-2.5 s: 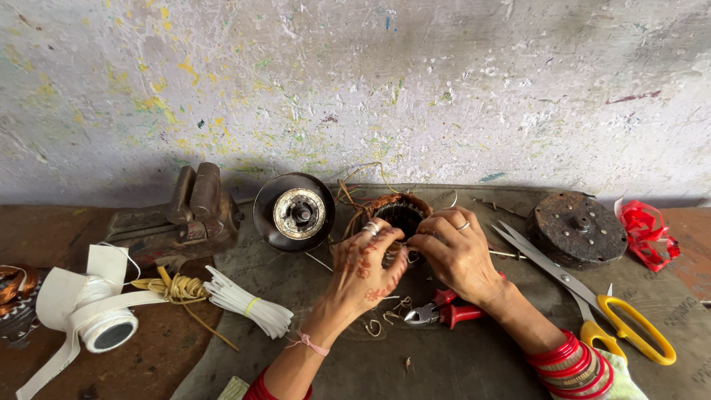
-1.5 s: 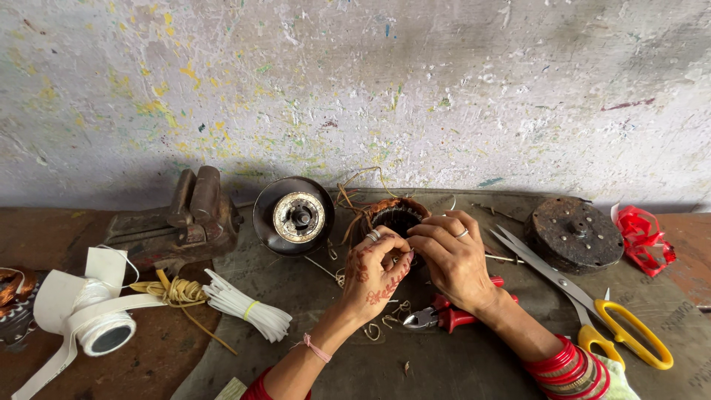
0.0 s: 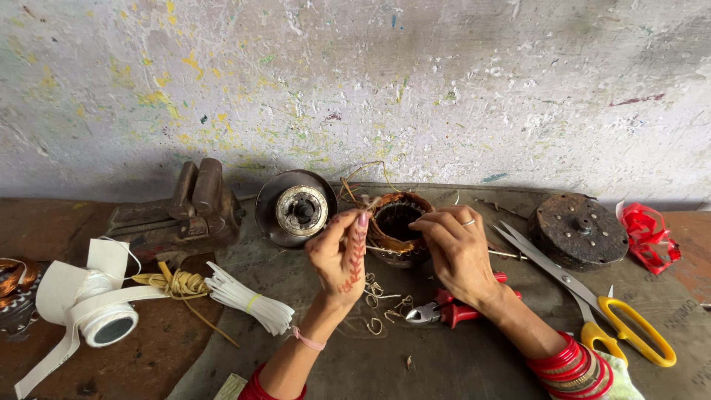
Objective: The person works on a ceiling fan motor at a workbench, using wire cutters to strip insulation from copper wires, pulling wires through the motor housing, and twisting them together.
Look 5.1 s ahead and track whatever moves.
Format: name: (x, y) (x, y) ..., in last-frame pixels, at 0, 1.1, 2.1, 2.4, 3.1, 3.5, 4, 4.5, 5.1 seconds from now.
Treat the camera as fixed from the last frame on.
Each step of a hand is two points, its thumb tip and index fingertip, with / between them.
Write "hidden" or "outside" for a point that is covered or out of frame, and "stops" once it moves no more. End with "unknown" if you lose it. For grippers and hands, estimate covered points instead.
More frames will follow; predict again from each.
curly piece of binding string: (371, 228) (300, 290) stops
left hand: (364, 220)/(366, 211) (379, 265)/(367, 237) (422, 251)/(426, 228) (428, 246)/(421, 232) (417, 232)/(413, 229) (416, 233)/(414, 230) (419, 238)/(420, 231) (420, 224)/(417, 222) (417, 227)/(414, 224)
right hand: (426, 235)/(416, 224) (463, 207)/(458, 202) (459, 210)/(451, 206) (458, 210)/(450, 208) (455, 227)/(439, 217) (436, 232)/(424, 231) (429, 227)/(432, 228) (436, 224)/(429, 220) (461, 210)/(454, 206)

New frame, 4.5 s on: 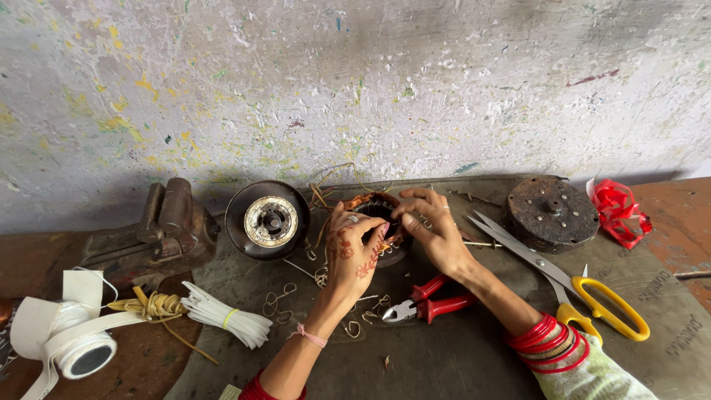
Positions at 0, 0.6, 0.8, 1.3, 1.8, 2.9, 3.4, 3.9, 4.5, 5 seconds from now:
copper-wound motor stator with lead wires: (373, 223) (376, 224) (375, 224) (374, 224) (373, 227) (388, 228) (383, 214) (382, 220) (379, 212) (381, 212)
left hand: (386, 223)/(384, 221) (384, 226)/(381, 223) (390, 229)/(385, 223) (389, 233)/(382, 224) (374, 241)/(342, 267) (383, 250)/(349, 219) (360, 239)/(345, 201) (374, 253)/(342, 207) (375, 242)/(343, 200) (376, 244)/(347, 201)
right hand: (404, 221)/(398, 218) (430, 205)/(422, 202) (424, 216)/(412, 207) (425, 207)/(414, 199) (412, 206)/(409, 211) (414, 233)/(417, 218) (411, 229)/(415, 195) (407, 234)/(410, 196) (447, 221)/(450, 216) (410, 249)/(423, 240)

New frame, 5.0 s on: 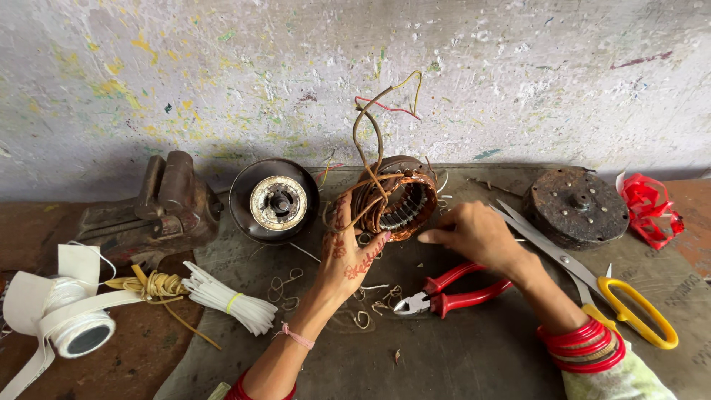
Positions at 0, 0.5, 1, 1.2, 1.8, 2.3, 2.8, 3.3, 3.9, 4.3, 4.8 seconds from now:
right hand: (423, 240)/(436, 231) (410, 241)/(430, 229) (414, 247)/(420, 241) (416, 249)/(414, 242) (400, 251)/(406, 239) (404, 245)/(411, 234) (402, 250)/(405, 241) (457, 186)/(453, 188) (436, 197)/(438, 186) (412, 222)/(426, 198) (424, 213)/(440, 176)

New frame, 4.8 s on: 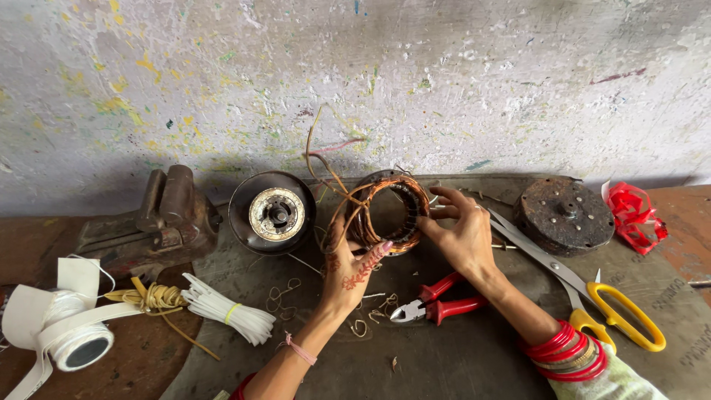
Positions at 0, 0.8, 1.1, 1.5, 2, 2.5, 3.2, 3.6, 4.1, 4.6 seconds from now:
copper-wound motor stator with lead wires: (389, 212) (406, 220) (403, 222) (406, 225) (406, 229) (408, 226) (401, 218) stops
left hand: (392, 243)/(357, 198) (390, 276)/(368, 239) (395, 272)/(384, 256) (416, 317)/(382, 261) (354, 232)/(385, 199) (373, 235)/(386, 217) (403, 257)/(397, 222) stops
right hand: (420, 221)/(435, 185) (438, 203)/(448, 194) (433, 203)/(443, 200) (436, 199)/(451, 188) (419, 280)/(422, 185) (421, 272)/(427, 184) (428, 230)/(430, 212) (427, 234)/(425, 218) (423, 242)/(428, 220) (428, 242)/(427, 221)

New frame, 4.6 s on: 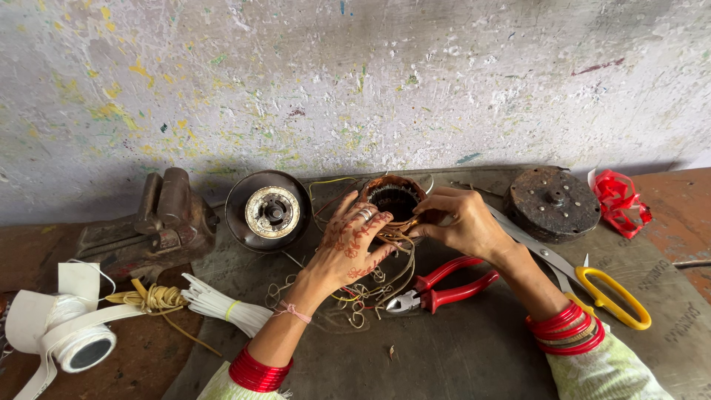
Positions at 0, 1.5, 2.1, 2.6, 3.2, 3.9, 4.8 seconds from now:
copper-wound motor stator with lead wires: (392, 208) (378, 208) (375, 208) (375, 207) (377, 210) stops
left hand: (393, 247)/(387, 215) (374, 230)/(367, 208) (380, 233)/(376, 206) (383, 239)/(380, 209) (386, 243)/(385, 212) stops
right hand: (417, 232)/(415, 213) (404, 229)/(409, 197) (399, 226)/(394, 200) (404, 229)/(399, 208) (405, 210)/(405, 195) (404, 206)/(407, 201) (408, 203)/(411, 199)

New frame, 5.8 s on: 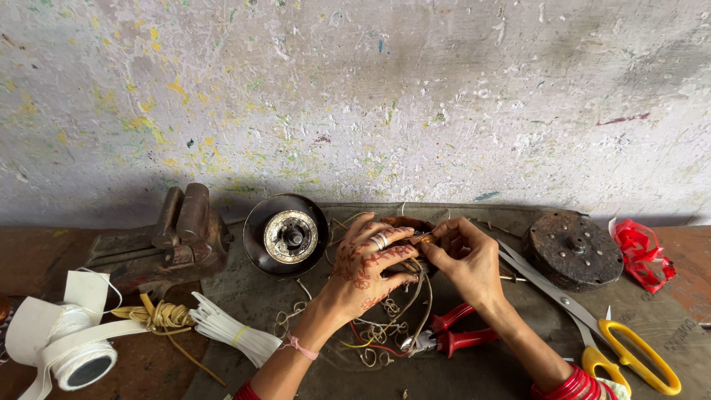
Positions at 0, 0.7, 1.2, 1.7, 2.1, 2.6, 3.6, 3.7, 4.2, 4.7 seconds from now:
right hand: (426, 247)/(436, 240) (426, 249)/(437, 240) (431, 250)/(438, 239) (435, 248)/(437, 238) (431, 240)/(431, 235) (430, 247)/(433, 232) (435, 238)/(434, 234) (436, 236)/(435, 234) (435, 241)/(435, 238) (450, 259)/(430, 253)

